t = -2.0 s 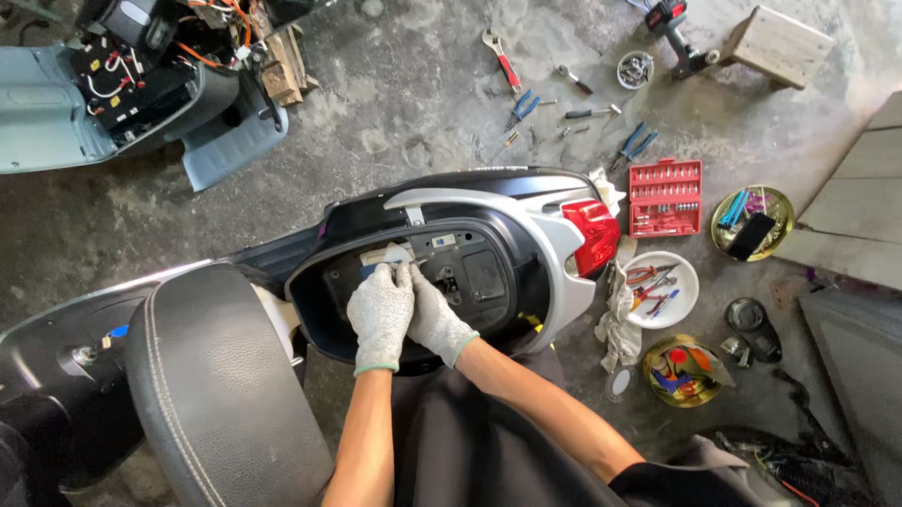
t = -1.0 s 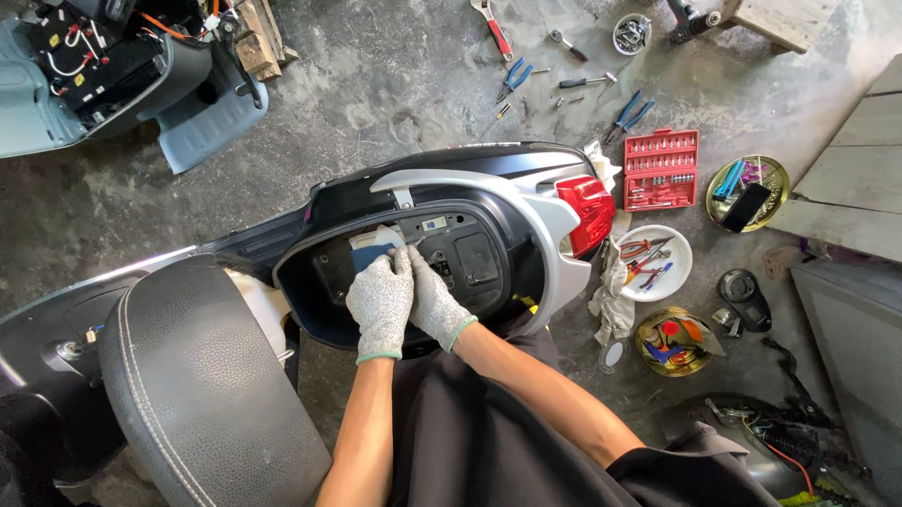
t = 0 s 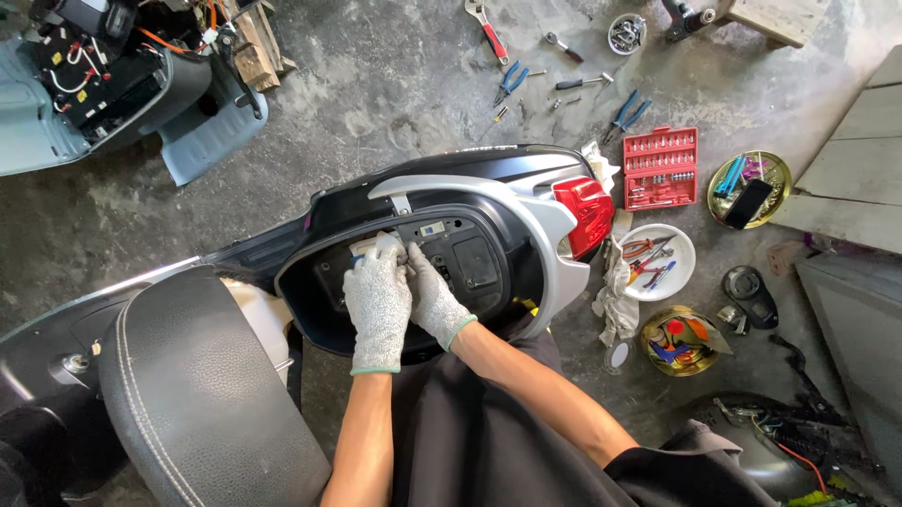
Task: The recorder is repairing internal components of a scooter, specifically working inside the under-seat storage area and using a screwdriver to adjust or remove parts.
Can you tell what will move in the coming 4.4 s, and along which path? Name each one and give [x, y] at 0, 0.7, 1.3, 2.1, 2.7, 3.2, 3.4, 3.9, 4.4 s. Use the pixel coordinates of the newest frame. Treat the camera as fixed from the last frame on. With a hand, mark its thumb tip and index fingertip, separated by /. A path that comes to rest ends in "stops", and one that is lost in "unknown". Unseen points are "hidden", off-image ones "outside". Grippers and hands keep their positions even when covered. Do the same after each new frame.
left hand: [403, 265]/[395, 257] [402, 251]/[385, 266] [407, 265]/[396, 254] [422, 257]/[404, 255] [410, 261]/[400, 257] [397, 270]/[395, 248] [409, 264]/[399, 255] [396, 259]/[377, 267] [401, 274]/[387, 266]
right hand: [414, 244]/[390, 253] [410, 246]/[395, 256] [413, 244]/[400, 258] [423, 242]/[404, 259] [414, 243]/[407, 267] [416, 241]/[393, 253] [426, 256]/[432, 237] [404, 271]/[388, 260] [411, 273]/[398, 258]

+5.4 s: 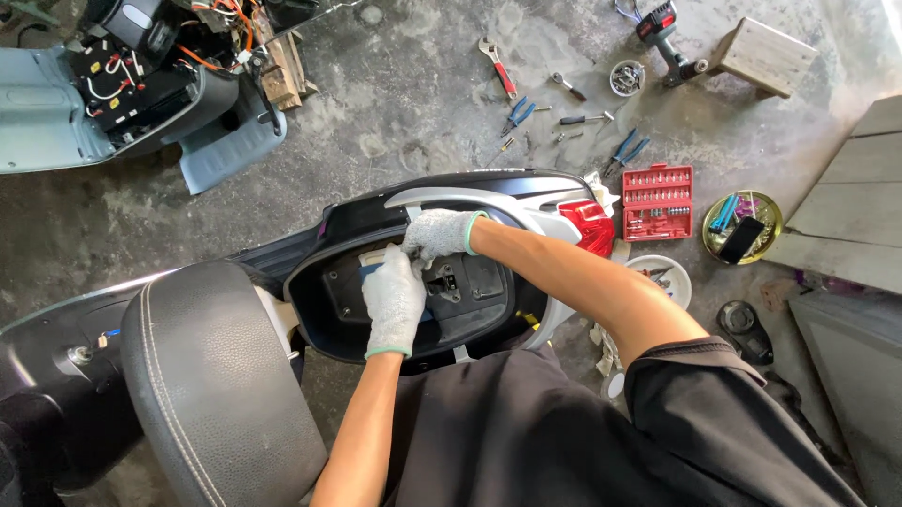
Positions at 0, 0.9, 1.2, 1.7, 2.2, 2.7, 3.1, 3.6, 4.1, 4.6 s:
small black-handled screwdriver: [414, 259] [416, 254] [416, 252] [417, 250] [418, 249] [407, 245] [382, 264] [195, 326] [180, 359] [194, 408]
black scooter seat with cream underside: [221, 384] [221, 384] [221, 384] [221, 384] [221, 384] [221, 384] [221, 384] [100, 441] [152, 407] [152, 407]
left hand: [416, 266]/[400, 259] [416, 263]/[406, 259] [421, 261]/[411, 258] [419, 268]/[400, 242] [424, 252]/[410, 253] [418, 238]/[416, 243] [392, 263]/[383, 253] [204, 323]/[197, 311] [184, 354]/[180, 342] [163, 391]/[179, 385]
right hand: [425, 267]/[406, 259] [435, 275]/[415, 259] [435, 266]/[423, 256] [426, 262]/[412, 255] [432, 252]/[424, 225] [497, 312]/[491, 283] [480, 292]/[480, 276] [474, 289]/[478, 277] [477, 287]/[482, 279] [489, 281]/[500, 269]

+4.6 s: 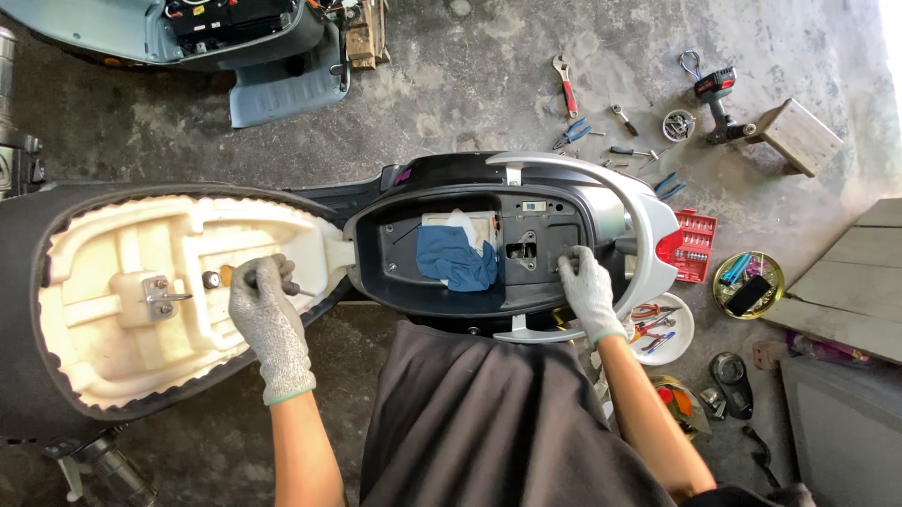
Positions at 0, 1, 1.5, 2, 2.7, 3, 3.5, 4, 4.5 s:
small black-handled screwdriver: [285, 286] [510, 309] hidden hidden [495, 294] [512, 249] [520, 247] stops
left hand: [265, 258]/[274, 260] [523, 312]/[518, 307] [510, 329]/[505, 327] [519, 348]/[511, 345] [513, 290]/[508, 294] [528, 245]/[523, 249] [530, 243]/[521, 243] stops
right hand: [561, 259]/[572, 252] [522, 309]/[513, 287] [532, 211]/[532, 191] [533, 200]/[533, 189] [538, 207]/[537, 192] stops

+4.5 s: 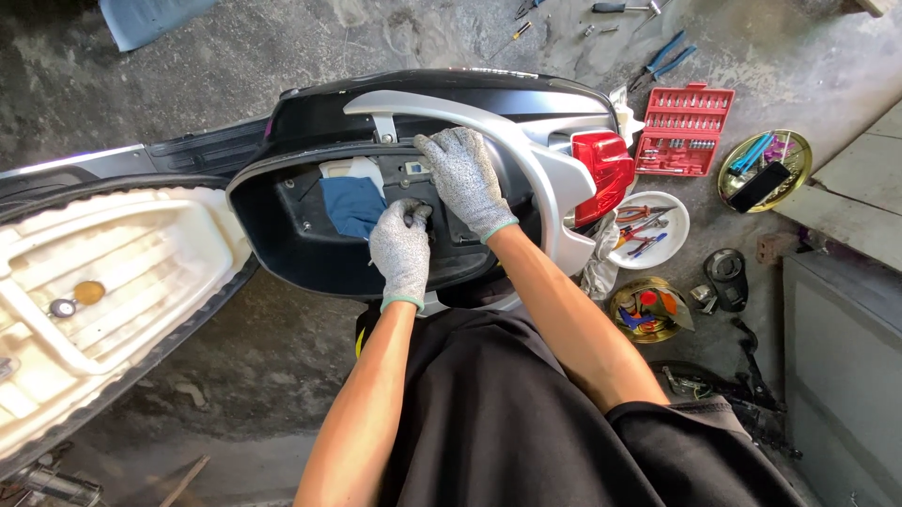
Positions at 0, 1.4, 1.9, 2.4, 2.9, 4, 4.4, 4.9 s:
small black-handled screwdriver: [414, 215] [422, 224] [359, 267] [392, 245] [397, 242] [397, 228] [405, 229] [415, 230]
left hand: [424, 214]/[416, 209] [422, 228]/[421, 209] [386, 261]/[371, 250] [403, 245]/[389, 234] [410, 239]/[396, 232] [401, 220]/[382, 225] [411, 238]/[411, 239] [412, 245]/[405, 241]

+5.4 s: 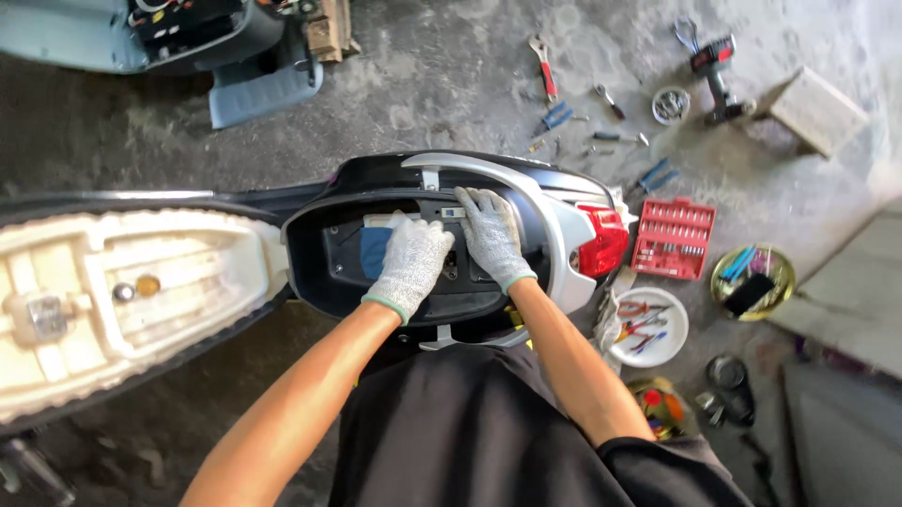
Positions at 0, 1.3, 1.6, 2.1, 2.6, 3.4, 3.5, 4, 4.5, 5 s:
left hand: [437, 248]/[436, 249] [459, 236]/[440, 240] [447, 251]/[436, 250] [439, 252]/[428, 261] [455, 251]/[439, 242] [444, 253]/[435, 256] stops
right hand: [463, 222]/[457, 190] [443, 257]/[461, 191] stops

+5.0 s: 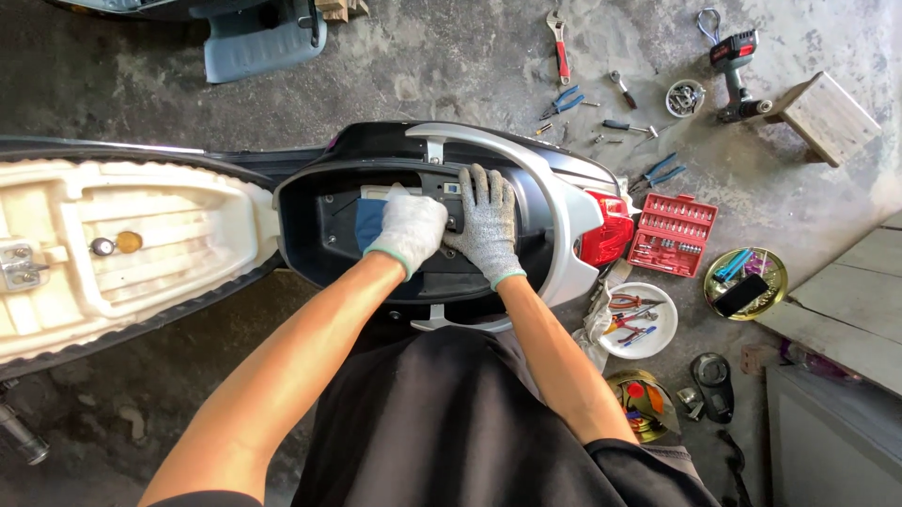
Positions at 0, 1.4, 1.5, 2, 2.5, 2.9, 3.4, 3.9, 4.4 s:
small black-handled screwdriver: hidden [339, 265] [342, 268] [393, 285] [394, 280] stops
left hand: [440, 227]/[430, 228] [330, 275]/[337, 271] [335, 275]/[342, 272] [360, 294]/[365, 291] [373, 286]/[372, 286] [374, 286]/[375, 284] [375, 283]/[373, 286] [378, 281]/[378, 286] [385, 279]/[393, 297]
right hand: [442, 236]/[464, 167] [476, 239]/[479, 226] [472, 240]/[477, 230] [445, 269]/[444, 258] [439, 270]/[439, 255] stops

